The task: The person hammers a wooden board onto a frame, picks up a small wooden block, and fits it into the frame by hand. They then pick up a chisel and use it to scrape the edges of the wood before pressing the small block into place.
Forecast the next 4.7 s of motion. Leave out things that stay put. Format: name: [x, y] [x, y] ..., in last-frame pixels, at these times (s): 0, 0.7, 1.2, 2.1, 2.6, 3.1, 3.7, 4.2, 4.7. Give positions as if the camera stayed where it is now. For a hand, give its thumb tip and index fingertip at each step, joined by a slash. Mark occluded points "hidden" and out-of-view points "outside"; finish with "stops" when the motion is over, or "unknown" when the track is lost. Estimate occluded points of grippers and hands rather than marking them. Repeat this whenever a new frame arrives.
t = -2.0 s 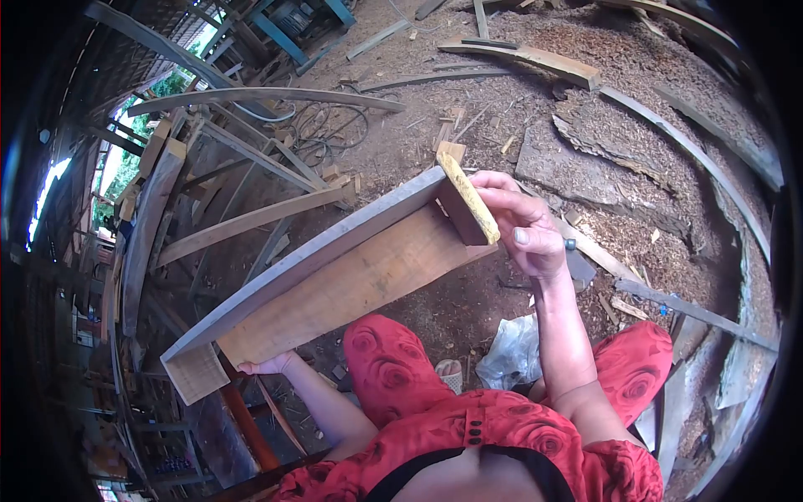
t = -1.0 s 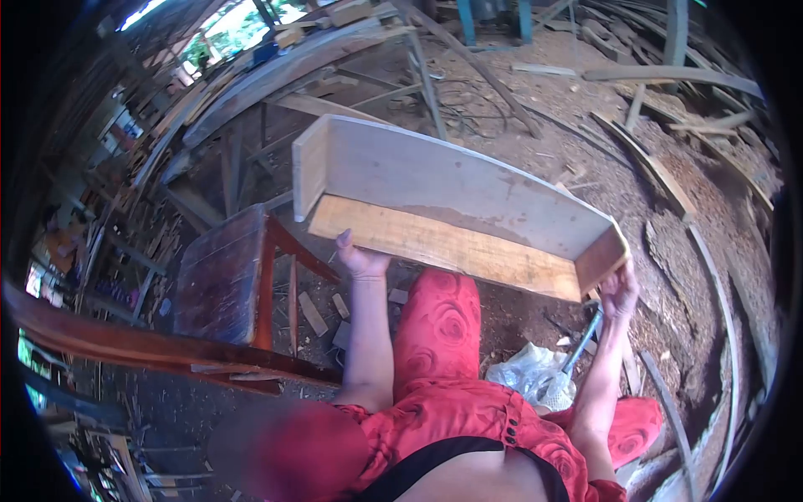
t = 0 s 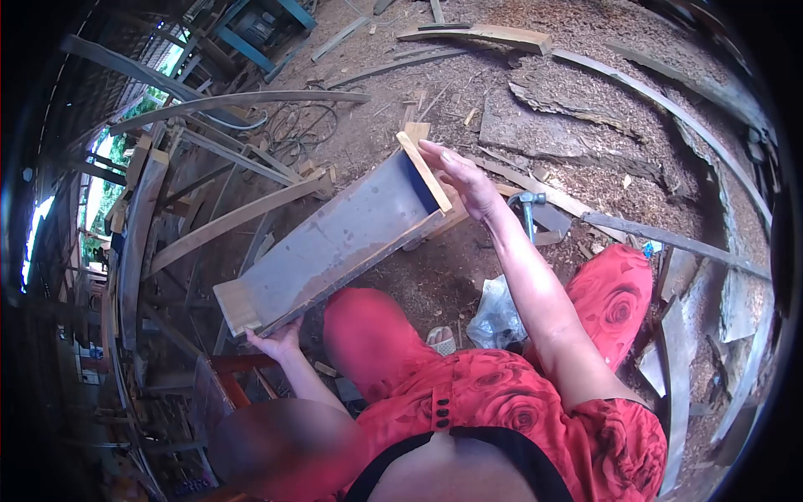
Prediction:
long wooden box frame: [341, 245] [356, 198] [303, 223] [240, 321] [245, 321] [252, 319] [255, 315] [258, 307] [270, 267]
left hand: [244, 329]/[262, 309] [302, 302]/[322, 280] [332, 292]/[352, 284] [206, 318]/[220, 306] [207, 316]/[224, 309] [205, 307]/[231, 306] [212, 307]/[234, 294] [206, 285]/[235, 284] [205, 245]/[239, 249]
right hand: [441, 157]/[424, 143] [348, 150]/[330, 100] [275, 236]/[220, 204] [223, 284]/[205, 260] [218, 291]/[216, 277] [228, 277]/[222, 262] [224, 281]/[221, 262] [220, 276]/[222, 247] [233, 213]/[233, 203]

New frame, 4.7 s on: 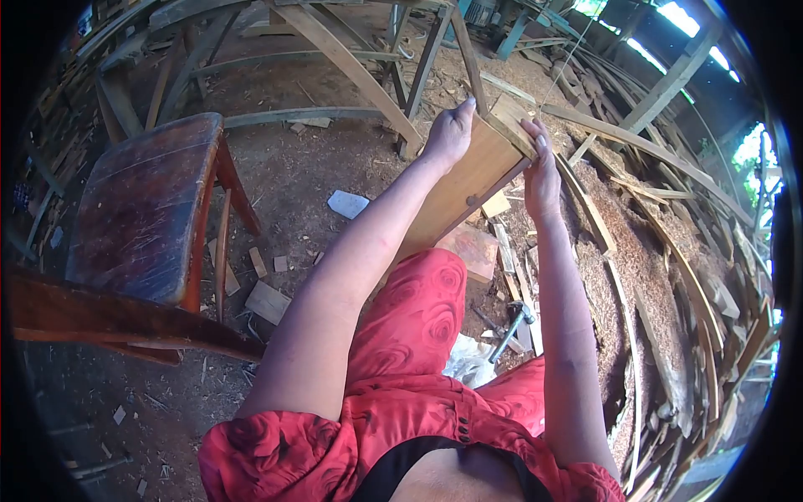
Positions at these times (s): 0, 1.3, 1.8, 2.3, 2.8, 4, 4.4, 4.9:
long wooden box frame: [474, 176] [453, 179] [431, 175] [444, 172] [457, 164] [454, 175] stops
left hand: [470, 97]/[465, 131] [453, 104]/[460, 110] [415, 97]/[427, 103] [456, 129]/[475, 128] [471, 127]/[486, 125] [456, 159]/[468, 137] [442, 116]/[456, 135] [439, 108]/[443, 108]
right hand: [540, 138]/[522, 124] [534, 148]/[514, 130] [506, 147]/[486, 127] [521, 123]/[500, 112] [524, 113]/[503, 105] [517, 140]/[494, 124] [519, 144]/[497, 126] [520, 149]/[500, 129]

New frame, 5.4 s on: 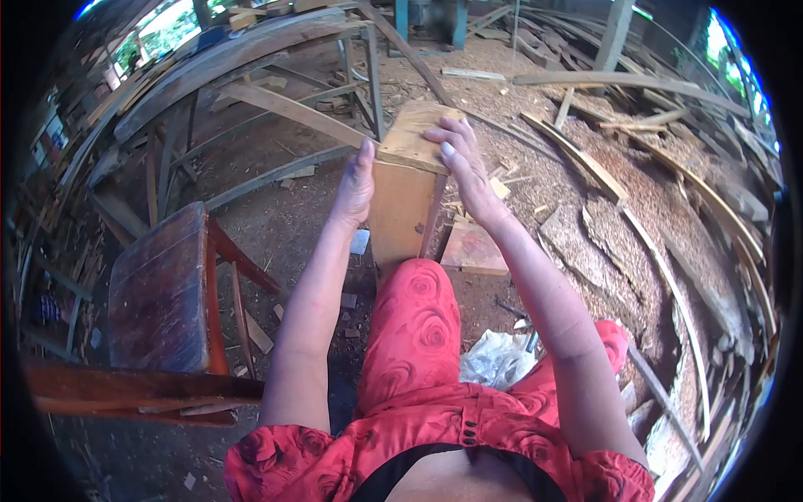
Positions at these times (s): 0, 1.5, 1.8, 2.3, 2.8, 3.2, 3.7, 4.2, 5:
long wooden box frame: [408, 195] [429, 204] [438, 202] [440, 206] [428, 207] [427, 201] [422, 198] [426, 204] [428, 203]
blue-handled claw hammer: [532, 343] [532, 343] [532, 343] [532, 343] [532, 343] [532, 343] [532, 343] [564, 294] [594, 310]
left hand: [367, 144]/[392, 139] [393, 140]/[392, 139] [401, 149]/[403, 146] [413, 139]/[410, 136] [385, 149]/[387, 145] [387, 147]/[378, 141] [378, 149]/[370, 143] [380, 146]/[372, 143] [384, 142]/[378, 138]
right hand: [450, 148]/[432, 133] [475, 246]/[476, 227] [511, 233]/[513, 229] [489, 266]/[491, 260] [485, 314]/[484, 312] [490, 318]/[490, 317] [493, 321]/[492, 319] [532, 320]/[543, 306] [579, 325]/[587, 323]

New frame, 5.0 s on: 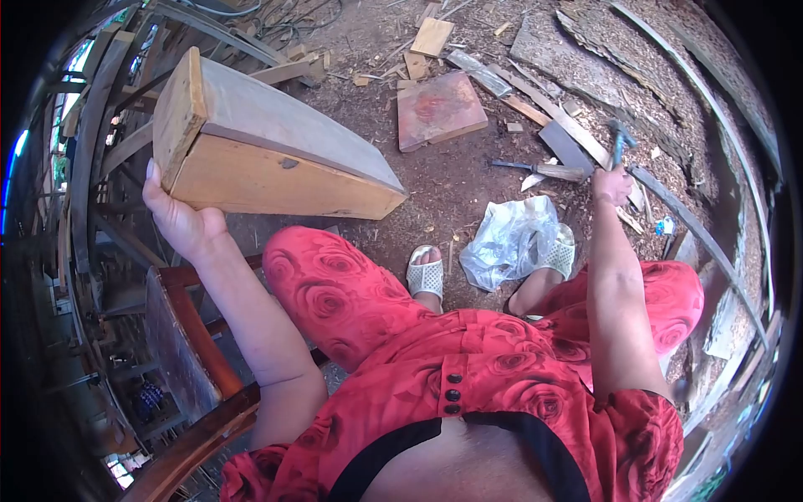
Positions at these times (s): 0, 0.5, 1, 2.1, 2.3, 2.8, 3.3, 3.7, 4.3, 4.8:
long wooden box frame: [266, 148] [269, 147] [273, 145] [272, 146] [272, 149] [257, 159] [253, 149] [251, 149] stops
flat dark rectangular block: [566, 147] [561, 142] [571, 142] [537, 140] [538, 139] [478, 173] [419, 213] [407, 216] [394, 215] [390, 212]
left hand: [147, 169]/[158, 151] [145, 164]/[157, 146] [148, 160]/[160, 143] [147, 166]/[156, 148] [148, 165]/[159, 148] [150, 165]/[160, 143] [145, 140]/[154, 128] stops
right hand: [604, 171]/[615, 165] [577, 161]/[583, 154] [568, 149]/[566, 133] [557, 166]/[574, 148] [557, 152]/[566, 143] [504, 165]/[498, 152] [436, 200]/[434, 191] [428, 209]/[438, 186] [415, 213]/[421, 184] [416, 215]/[412, 183]

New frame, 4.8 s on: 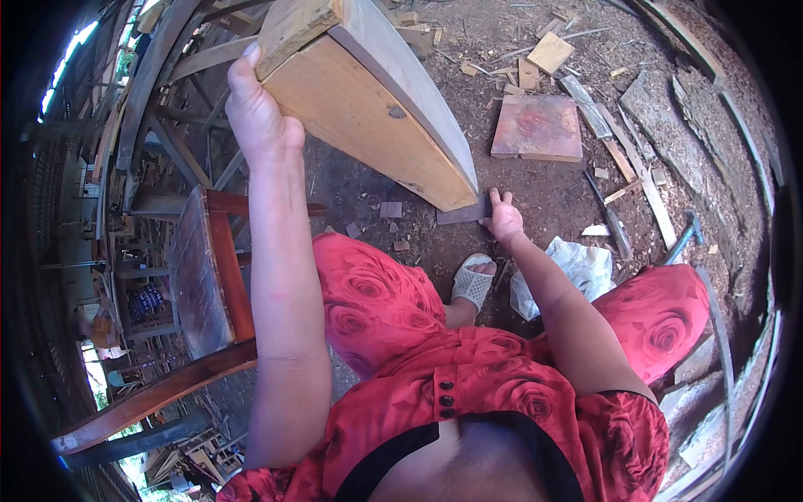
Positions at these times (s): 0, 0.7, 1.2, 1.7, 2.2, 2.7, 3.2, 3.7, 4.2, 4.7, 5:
long wooden box frame: [366, 103] [332, 111] [332, 117] [341, 120] [379, 129] [394, 121] [387, 120] [378, 121] [379, 116] [365, 128] [356, 128]
wooden-handled chisel: [610, 217] [610, 217] [608, 211] [598, 212] [575, 218] stops
left hand: [246, 52]/[259, 42] [235, 74]/[257, 61] [232, 79]/[244, 51] [234, 79]/[249, 57] [256, 59]/[260, 39] [264, 53]/[265, 32] [243, 54]/[266, 30] [236, 58]/[266, 33] [238, 60]/[264, 34] [242, 58]/[261, 37] [251, 58]/[262, 37]
right hand: [487, 223]/[494, 191] [552, 199]/[569, 174] [617, 246]/[626, 235] [604, 236]/[613, 227] [579, 245]/[586, 226] [584, 241]/[585, 233] [578, 246]/[582, 234] [577, 247]/[581, 236] [577, 249]/[581, 236] [577, 250]/[580, 244] [576, 257]/[580, 249]

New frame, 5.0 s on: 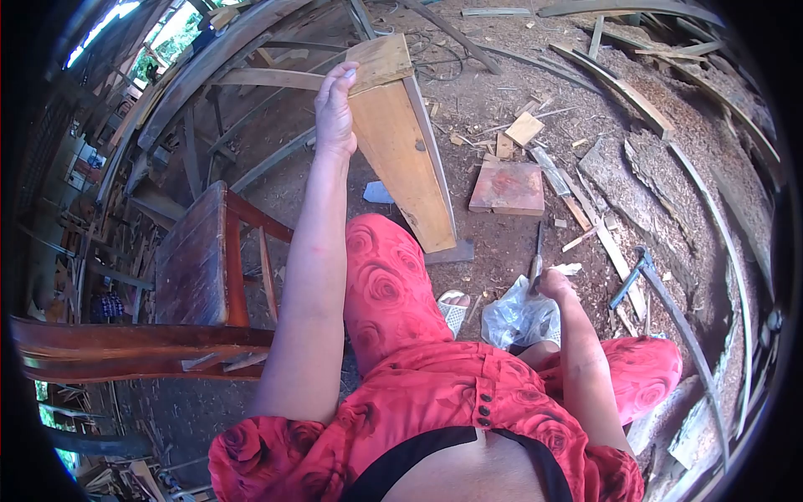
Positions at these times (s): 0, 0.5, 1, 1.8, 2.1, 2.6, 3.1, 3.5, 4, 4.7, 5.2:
long wooden box frame: [399, 141] [385, 135] [381, 129] [375, 137] [376, 136] [378, 138] [376, 136] [377, 131] [383, 132] [384, 132] [375, 130]
left hand: [350, 75]/[356, 66] [342, 69]/[357, 62] [349, 89]/[371, 87] [368, 113]/[374, 87] [365, 112]/[378, 89] [364, 117]/[387, 92] [345, 108]/[376, 90] [340, 108]/[371, 91] [364, 110]/[385, 88] [363, 113]/[386, 89] [331, 90]/[357, 85]
right hand: [540, 285]/[543, 281] [490, 170]/[493, 147] [405, 64]/[404, 51] [395, 68]/[397, 54] [398, 67]/[399, 55] [401, 65]/[399, 60] [402, 65]/[402, 56] [407, 65]/[409, 56] [413, 64]/[415, 55] [412, 65]/[412, 56] [409, 65]/[408, 55]

